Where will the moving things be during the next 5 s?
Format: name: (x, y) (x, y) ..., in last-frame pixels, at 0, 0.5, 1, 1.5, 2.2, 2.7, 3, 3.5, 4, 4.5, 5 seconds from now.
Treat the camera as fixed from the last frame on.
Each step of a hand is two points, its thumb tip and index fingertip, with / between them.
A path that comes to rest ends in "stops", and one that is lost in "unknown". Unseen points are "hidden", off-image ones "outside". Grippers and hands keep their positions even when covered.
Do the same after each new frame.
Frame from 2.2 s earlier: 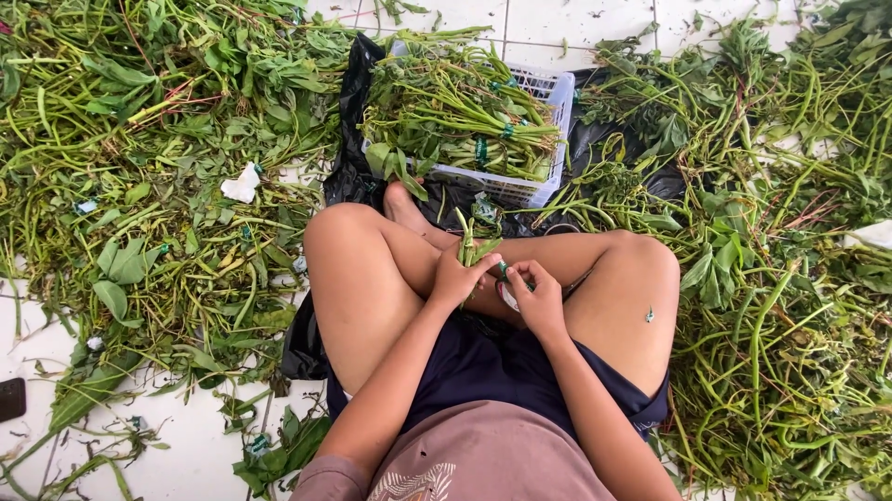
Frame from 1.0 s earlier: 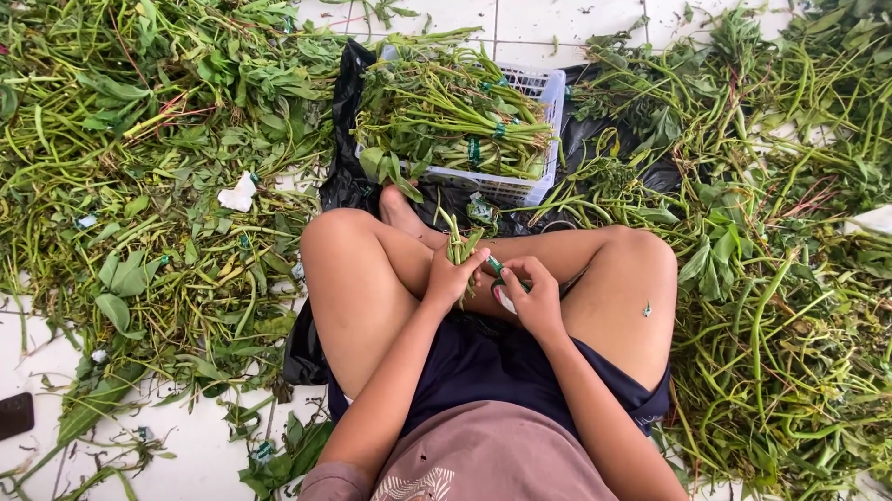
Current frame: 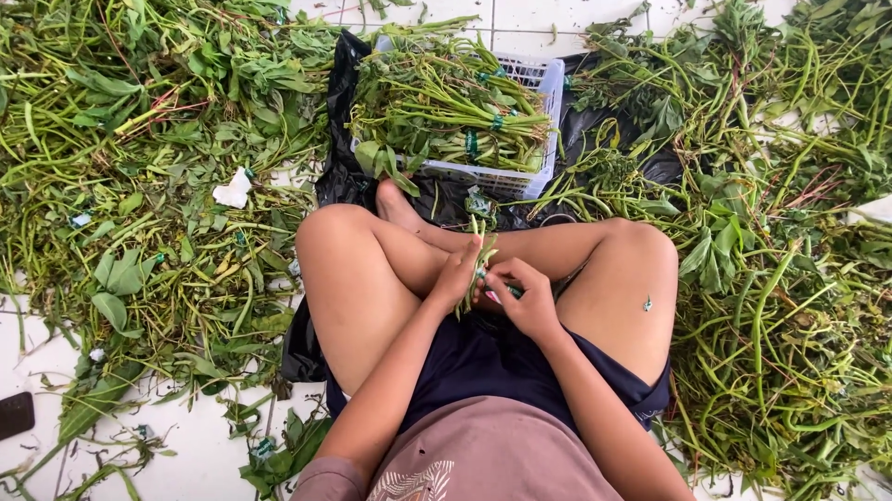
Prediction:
roll of green tape: (502, 289) (503, 285) (510, 284) (512, 281) (517, 279) (517, 282) (519, 279) (513, 269) (513, 266) (504, 267) (490, 264)
left hand: (481, 233)/(488, 267) (468, 231)/(480, 249) (488, 267)/(494, 263) (491, 271)/(499, 260) (489, 257)/(500, 257) (489, 260)/(504, 263) (490, 255)/(502, 256) (467, 238)/(480, 261) (460, 228)/(479, 241) (458, 226)/(478, 247) (495, 234)/(511, 233)
right hand: (484, 278)/(487, 276) (482, 275)/(485, 273) (489, 273)/(495, 274) (490, 272)/(497, 274) (491, 270)/(499, 271) (492, 272)/(500, 273) (495, 271)/(503, 270) (513, 258)/(517, 265) (503, 263)/(515, 261) (493, 265)/(497, 264) (505, 269)/(496, 270)

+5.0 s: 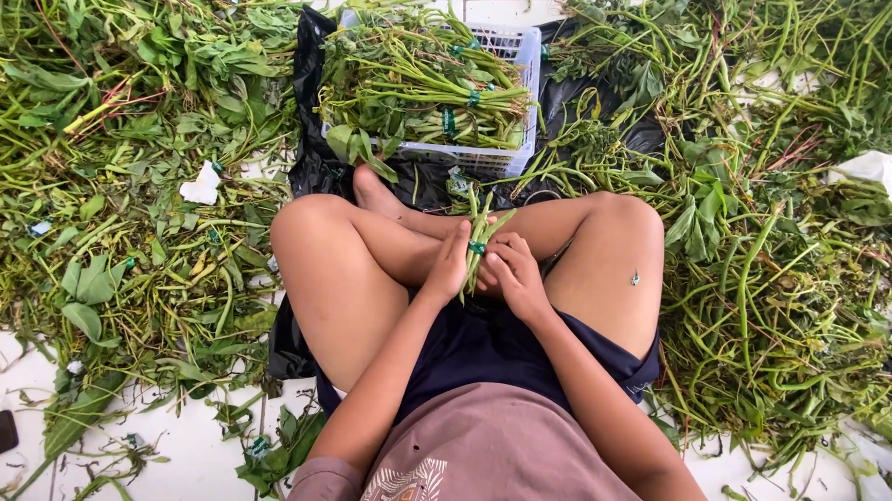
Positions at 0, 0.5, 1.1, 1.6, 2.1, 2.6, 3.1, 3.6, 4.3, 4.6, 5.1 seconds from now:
bunch of green beans: (477, 248) (487, 249) (491, 250) (500, 252) (518, 245) (520, 243) (514, 238) (517, 239) (535, 237) (534, 236) (525, 240)
roll of green tape: (477, 251) (463, 248) (462, 250) (472, 252) (481, 255) (486, 261) (458, 253) (498, 250) (498, 250) (498, 250) (506, 255)
left hand: (477, 221)/(494, 217) (477, 225)/(482, 215) (479, 218)/(478, 204) (497, 219)/(490, 205) (506, 210)/(493, 214) (488, 263)/(482, 265) (462, 241)/(456, 259) (447, 238)/(455, 238) (468, 210)/(467, 214) (479, 188)/(478, 191) (500, 241)/(501, 239)
right hand: (490, 255)/(482, 256) (474, 260)/(494, 260) (478, 262)/(500, 271) (483, 267)/(493, 268) (505, 255)/(509, 265) (511, 247)/(509, 259) (503, 241)/(504, 256) (508, 241)/(510, 251) (527, 244)/(528, 252) (512, 249)/(519, 247) (502, 252)/(514, 246)

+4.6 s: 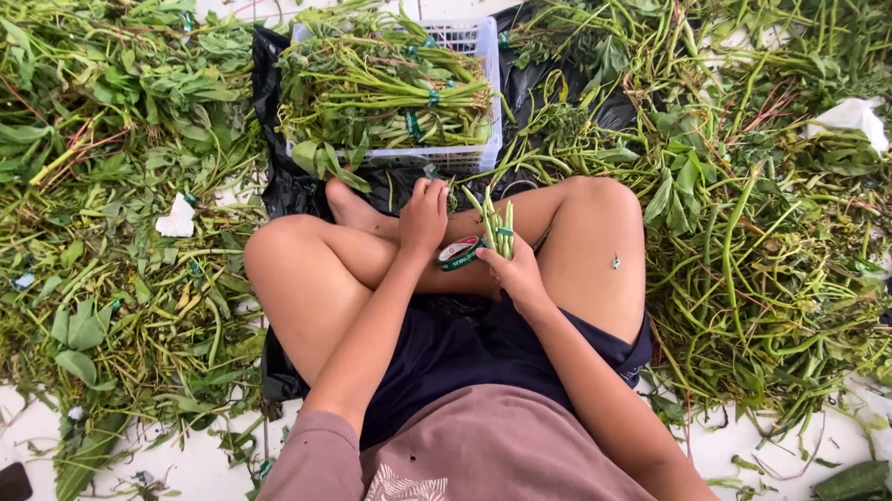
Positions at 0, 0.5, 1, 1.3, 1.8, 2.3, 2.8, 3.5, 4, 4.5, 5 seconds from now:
bunch of green beans: (500, 234) (492, 239) (488, 239) (488, 238) (490, 235) (494, 234) (491, 232) (490, 235) (484, 238) (474, 234) (464, 245)
roll of green tape: (460, 253) (460, 262) (457, 260) (455, 262) (451, 267) (446, 272) (454, 264) (450, 263) (438, 257) (423, 264) (407, 271)
left hand: (443, 189)/(444, 192) (467, 242)/(469, 240) (476, 247)/(479, 252) (478, 248)/(476, 249) (474, 256)/(468, 249) (471, 264)/(480, 242) (483, 267)/(481, 242) (481, 258)/(476, 253) (474, 247)/(471, 247) (463, 236)/(462, 243) (458, 253)/(458, 254)
right hand: (479, 249)/(487, 246) (469, 253)/(481, 246) (472, 266)/(476, 244) (477, 262)/(477, 245) (482, 253)/(482, 250) (488, 255)/(481, 239) (486, 250)/(480, 238) (487, 246)/(483, 242) (481, 249)/(477, 247) (472, 247)/(470, 247) (457, 253)/(461, 261)

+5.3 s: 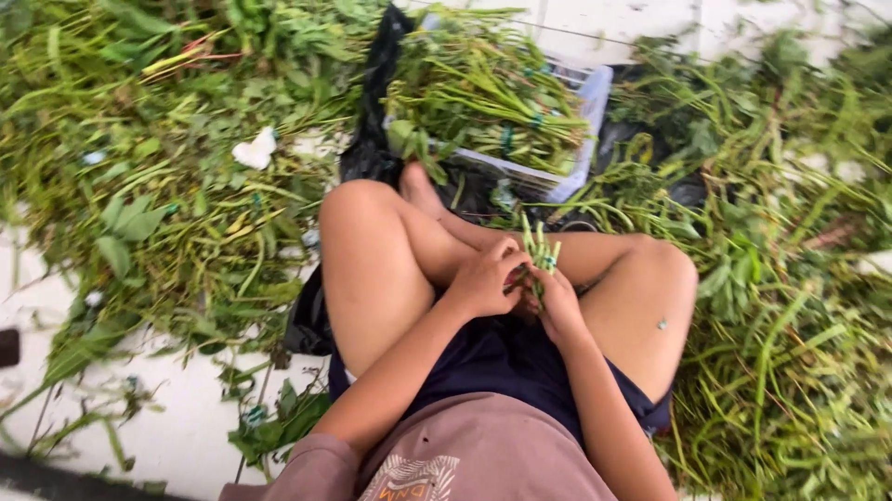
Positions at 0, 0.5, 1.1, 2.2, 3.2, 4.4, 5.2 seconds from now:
bunch of green beans: (541, 259) (549, 263) (551, 264) (531, 279) (527, 297) (521, 277) (500, 275)
roll of green tape: hidden hidden hidden (517, 264) (552, 272) (539, 250) (502, 240)
left hand: (518, 293)/(527, 262) (522, 280)/(532, 265) (534, 289)/(534, 276) (534, 264)/(527, 254) (579, 259)/(566, 267) (527, 274)/(525, 271) (515, 270)/(507, 259)
right hand: (535, 267)/(532, 270) (542, 267)/(539, 269) (544, 264)/(539, 272) (515, 286)/(519, 291) (504, 304)/(526, 283) (531, 272)/(532, 283) (537, 273)/(537, 272)

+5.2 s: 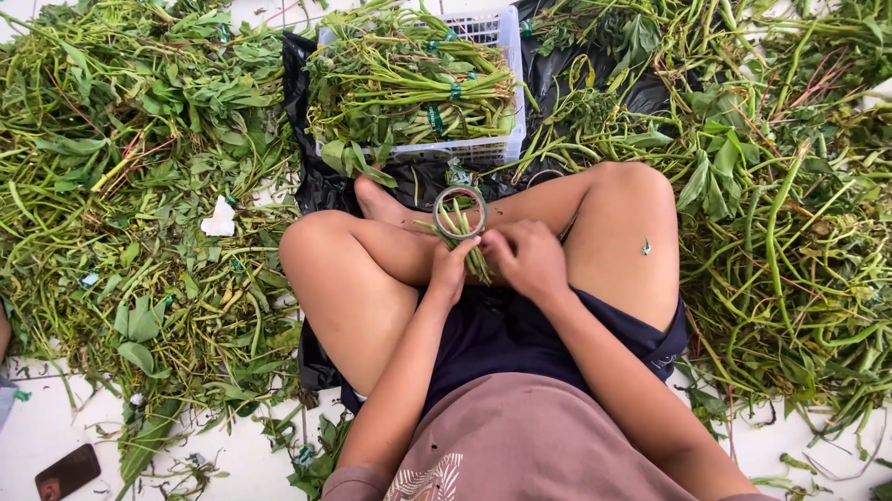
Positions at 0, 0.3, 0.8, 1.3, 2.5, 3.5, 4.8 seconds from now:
bunch of green beans: (470, 248) (472, 240) (473, 237) (473, 235) (452, 247) (449, 237) (468, 227)
roll of green tape: (460, 213) (489, 219) (504, 216) (511, 212) (497, 222) (458, 207) (490, 243)
left hand: (481, 238)/(473, 229) (496, 248)/(492, 231) (494, 247)/(490, 235) (503, 243)/(496, 232) (449, 221)/(459, 232) (436, 216)/(452, 211) (486, 238)/(479, 216)
right hand: (489, 238)/(494, 235) (476, 245)/(484, 229) (490, 228)/(502, 236) (501, 222)/(510, 231) (472, 238)/(513, 198) (476, 241)/(486, 257) (484, 256)/(484, 229)

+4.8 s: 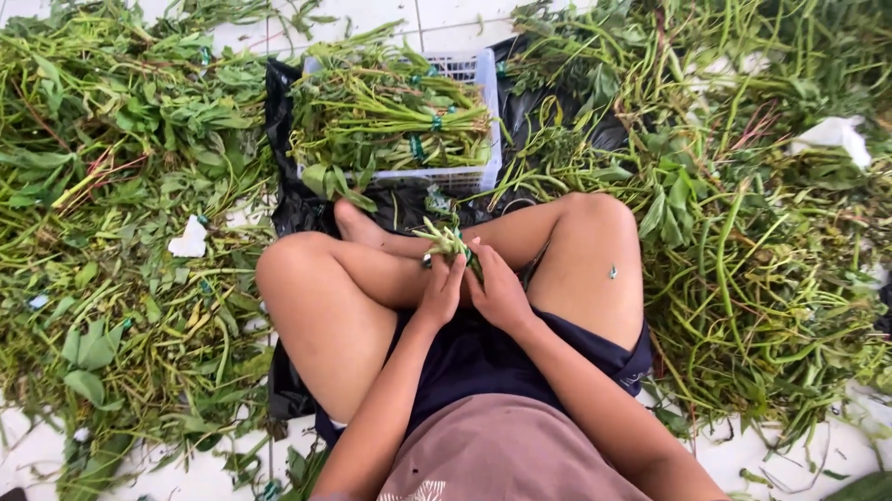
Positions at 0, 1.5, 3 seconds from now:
bunch of green beans: (452, 246) (478, 246) (457, 259)
roll of green tape: (472, 262) (445, 263) (486, 242)
left hand: (469, 257)/(461, 237) (454, 254)/(456, 251) (454, 252)/(468, 256)
right hand: (467, 273)/(467, 248) (475, 258)/(475, 252) (492, 248)/(493, 263)

